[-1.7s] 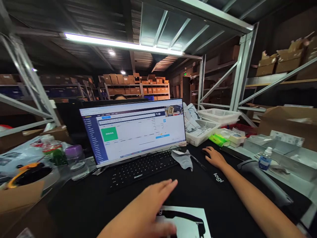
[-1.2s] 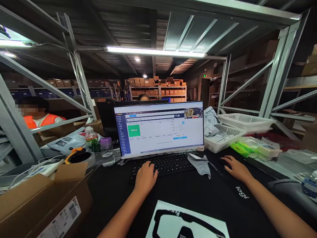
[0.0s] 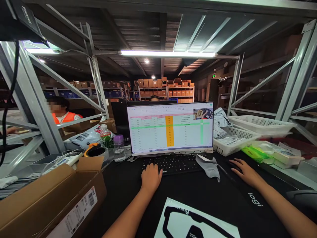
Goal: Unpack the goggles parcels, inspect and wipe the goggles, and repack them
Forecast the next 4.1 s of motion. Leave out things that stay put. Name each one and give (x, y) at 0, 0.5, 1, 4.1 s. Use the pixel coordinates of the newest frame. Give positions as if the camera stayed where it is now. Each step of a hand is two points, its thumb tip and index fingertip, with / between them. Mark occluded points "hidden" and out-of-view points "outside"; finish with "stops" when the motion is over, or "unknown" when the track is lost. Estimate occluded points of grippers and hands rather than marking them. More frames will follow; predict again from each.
black computer mouse: (236, 167) (237, 165) (237, 166) (243, 170)

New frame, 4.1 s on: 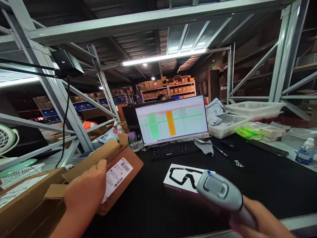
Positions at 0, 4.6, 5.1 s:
white goggles box: (185, 180) (199, 147) (200, 149)

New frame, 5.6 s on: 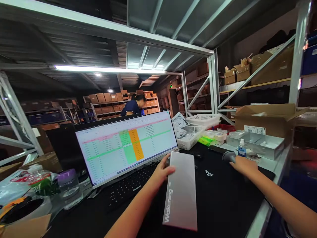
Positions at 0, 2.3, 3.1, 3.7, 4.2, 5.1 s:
white goggles box: (180, 190) (181, 216) stops
gray cleaning cloth: hidden (177, 163) (177, 163) (174, 161) (176, 161) (148, 171)
left hand: (176, 168)/(173, 155) (121, 234)/(120, 227) (121, 234)/(121, 225) (120, 235)/(120, 226) stops

